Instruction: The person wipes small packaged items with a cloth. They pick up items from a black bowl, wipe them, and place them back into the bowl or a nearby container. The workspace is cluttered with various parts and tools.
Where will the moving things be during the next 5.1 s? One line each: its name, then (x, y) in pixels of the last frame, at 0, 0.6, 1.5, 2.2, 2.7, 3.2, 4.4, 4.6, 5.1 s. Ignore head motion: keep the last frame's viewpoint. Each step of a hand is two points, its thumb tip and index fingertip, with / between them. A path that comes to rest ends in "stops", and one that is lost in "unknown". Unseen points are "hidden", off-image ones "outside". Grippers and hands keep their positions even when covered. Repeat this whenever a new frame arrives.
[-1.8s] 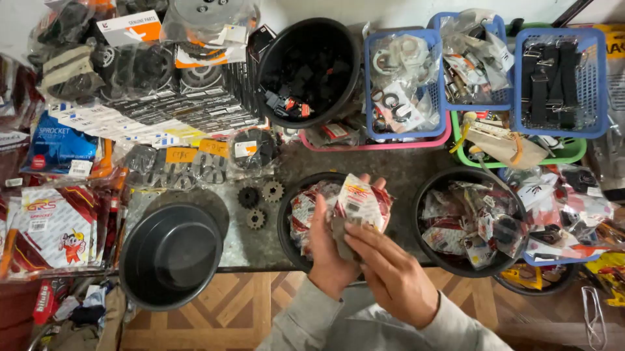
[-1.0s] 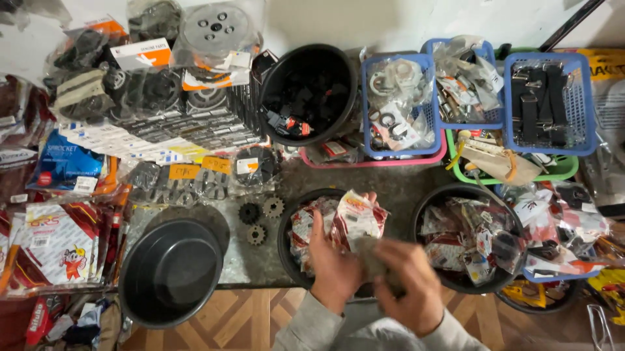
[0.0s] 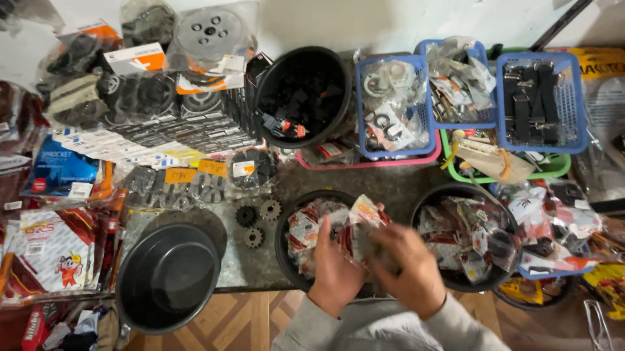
grey-brown wiping cloth: (375, 252) (359, 265) (378, 246) (387, 263) (416, 289) (419, 291) (484, 289) (498, 292) (412, 329)
red and white sprocket packet: (361, 224) (368, 223) (364, 256) (357, 278) (306, 245) (316, 265) stops
red and white sprocket packet with clear back: hidden hidden hidden hidden hidden hidden (476, 231) (484, 236) (367, 245)
left hand: (329, 217)/(369, 211) (325, 221)/(360, 219) (347, 234)/(374, 229) (352, 281)/(369, 264) (298, 249)/(302, 244) (300, 273)/(292, 256) (323, 278)/(320, 249) (322, 273)/(319, 252) (347, 231)/(380, 224)
right hand: (373, 262)/(375, 235) (361, 282)/(352, 254) (372, 249)/(368, 222) (386, 266)/(381, 242) (407, 283)/(406, 266) (411, 284)/(407, 265) (481, 278)/(489, 253) (501, 276)/(504, 248) (411, 343)/(383, 302)

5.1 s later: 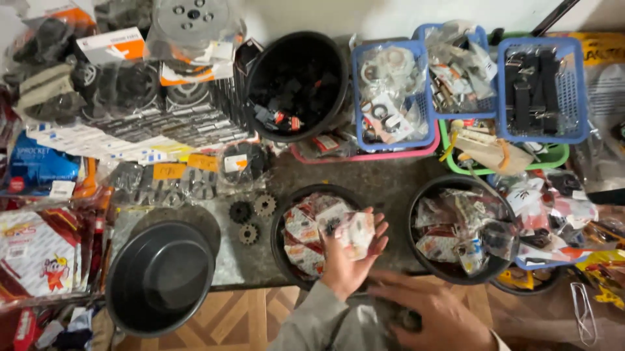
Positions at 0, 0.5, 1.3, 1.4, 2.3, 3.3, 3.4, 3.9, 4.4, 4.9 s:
grey-brown wiping cloth: (400, 316) (390, 244) (379, 240) (380, 237) (367, 268) (377, 235) (381, 233) (357, 271) (378, 218) (351, 270)
red and white sprocket packet with clear back: (355, 232) (365, 247) (364, 244) (362, 241) (377, 225) (358, 239) (359, 238) (353, 220) (349, 231) (343, 215)
left hand: (335, 219)/(368, 210) (361, 224)/(386, 206) (330, 213)/(376, 194) (324, 215)/(369, 191) (356, 230)/(376, 200) (342, 227)/(366, 212) (342, 227)/(366, 211) (311, 220)/(353, 192) (316, 218)/(353, 194) (295, 209)/(340, 182)
right hand: (399, 330)/(371, 291) (389, 253)/(382, 221) (377, 247)/(379, 213) (381, 241)/(382, 212) (363, 272)/(354, 244) (377, 230)/(375, 201) (379, 224)/(380, 199) (356, 282)/(346, 255) (375, 228)/(371, 202) (348, 276)/(336, 250)

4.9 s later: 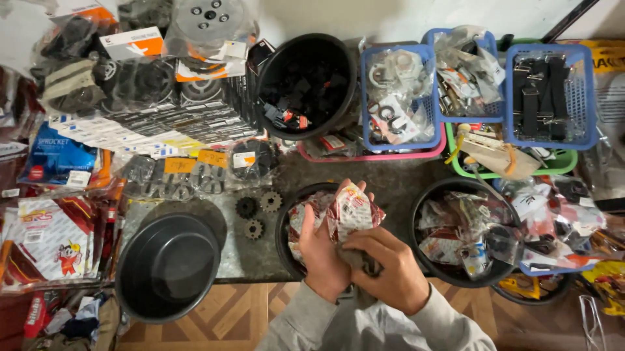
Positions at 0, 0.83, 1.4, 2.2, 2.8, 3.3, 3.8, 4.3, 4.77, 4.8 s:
grey-brown wiping cloth: (359, 267) (353, 254) (383, 212) (421, 250) (426, 248) (369, 270) (387, 272) (365, 233) (399, 231) (402, 229)
red and white sprocket packet with clear back: (353, 213) (359, 212) (368, 241) (347, 224) (390, 198) (351, 209) (326, 218) (347, 237) (376, 264) (376, 267)
left hand: (307, 205)/(351, 182) (317, 204)/(367, 190) (332, 217)/(375, 211) (314, 215)/(353, 195) (326, 213)/(340, 204) (340, 220)/(352, 199) (308, 205)/(327, 181) (350, 225)/(380, 206) (371, 243)/(388, 217) (375, 248)/(391, 220)
right hand: (356, 273)/(345, 246) (355, 266)/(348, 236) (381, 217)/(376, 193) (423, 237)/(413, 224) (412, 242)/(407, 211) (367, 276)/(363, 239) (383, 294)/(377, 248) (361, 257)/(368, 227) (390, 242)/(401, 215) (393, 241)/(403, 213)

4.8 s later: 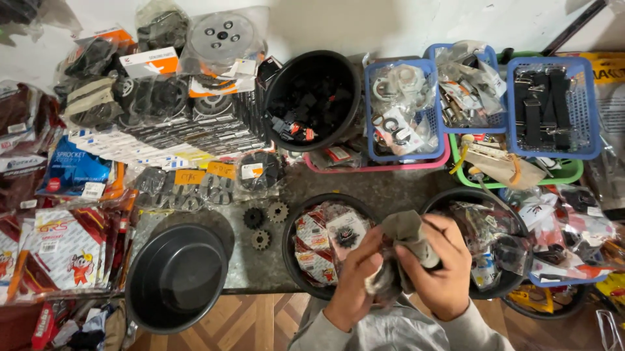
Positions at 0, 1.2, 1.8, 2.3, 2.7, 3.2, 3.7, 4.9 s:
grey-brown wiping cloth: (407, 240) (374, 217) (340, 263) (379, 217) (368, 233) (349, 247) (394, 209) (348, 228)
red and white sprocket packet with clear back: (383, 277) (357, 258) (362, 231) (366, 264) (358, 254) (378, 234) (373, 267) (341, 238)
left hand: (381, 258)/(396, 231) (342, 225)/(375, 219) (325, 214)/(364, 192) (349, 233)/(382, 227) (339, 226)/(383, 214) (334, 225)/(377, 207) (342, 240)/(388, 230) (327, 229)/(367, 216)
right hand: (399, 251)/(408, 224) (371, 234)/(378, 201) (351, 295)/(344, 261) (379, 235)/(383, 201) (382, 254)/(370, 219) (349, 273)/(346, 240) (400, 210)/(399, 187) (348, 250)/(352, 215)

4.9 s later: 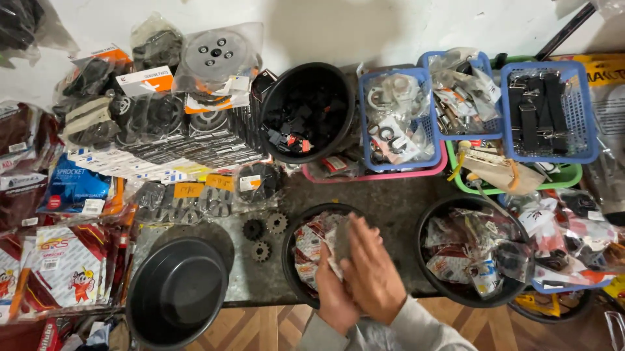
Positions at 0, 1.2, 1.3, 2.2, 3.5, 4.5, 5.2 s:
grey-brown wiping cloth: (344, 242) (441, 285) (445, 288) (477, 279) (490, 264) (407, 243) (370, 250)
red and white sprocket packet with clear back: (337, 252) (244, 239) (236, 231) (337, 245) stops
yellow-patterned sprocket packet: hidden hidden hidden hidden (480, 239) (374, 264) (368, 271)
left hand: (323, 243)/(362, 228) (196, 236)/(246, 195) (187, 250)/(231, 177) (344, 285)/(343, 251) (352, 272)/(348, 248) (349, 247)/(375, 236) (352, 249)/(377, 243)
right hand: (345, 263)/(347, 228) (420, 280)/(411, 273) (427, 282)/(417, 274) (468, 276)/(482, 268) (486, 275)/(491, 244) (411, 265)/(409, 228) (382, 272)/(371, 242)

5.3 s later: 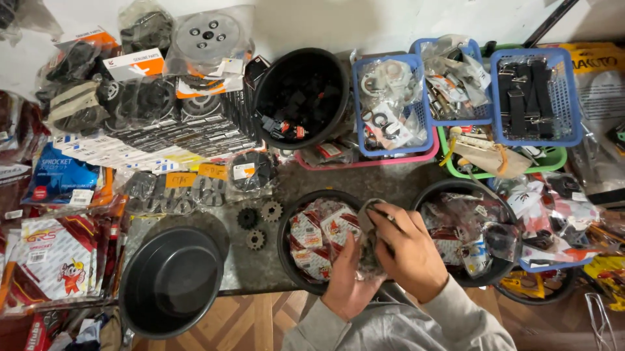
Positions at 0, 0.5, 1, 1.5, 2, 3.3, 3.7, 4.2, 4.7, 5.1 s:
grey-brown wiping cloth: (370, 224) (358, 260) (374, 228) (361, 243) (373, 226) (343, 268) (361, 246) (339, 262) (346, 266) (353, 264)
yellow-patterned sprocket packet: (367, 255) (362, 227) (364, 251) (364, 222) (365, 242) (359, 225) (353, 228) (351, 225) (356, 226) (362, 227)
left hand: (350, 233)/(377, 225) (322, 221)/(364, 209) (347, 233)/(379, 217) (318, 218)/(363, 197) (332, 230)/(372, 214) (304, 214)/(354, 192) (310, 227)/(355, 216) (316, 224)/(342, 207) (308, 226)/(352, 209) (314, 228)/(358, 216)
right hand: (379, 247)/(368, 212) (360, 283)/(351, 258) (368, 238)/(370, 207) (358, 270)/(349, 247) (368, 233)/(365, 209) (352, 285)/(340, 272) (369, 252)/(363, 241) (346, 279)/(337, 264) (358, 280)/(349, 271) (363, 279)/(356, 268)

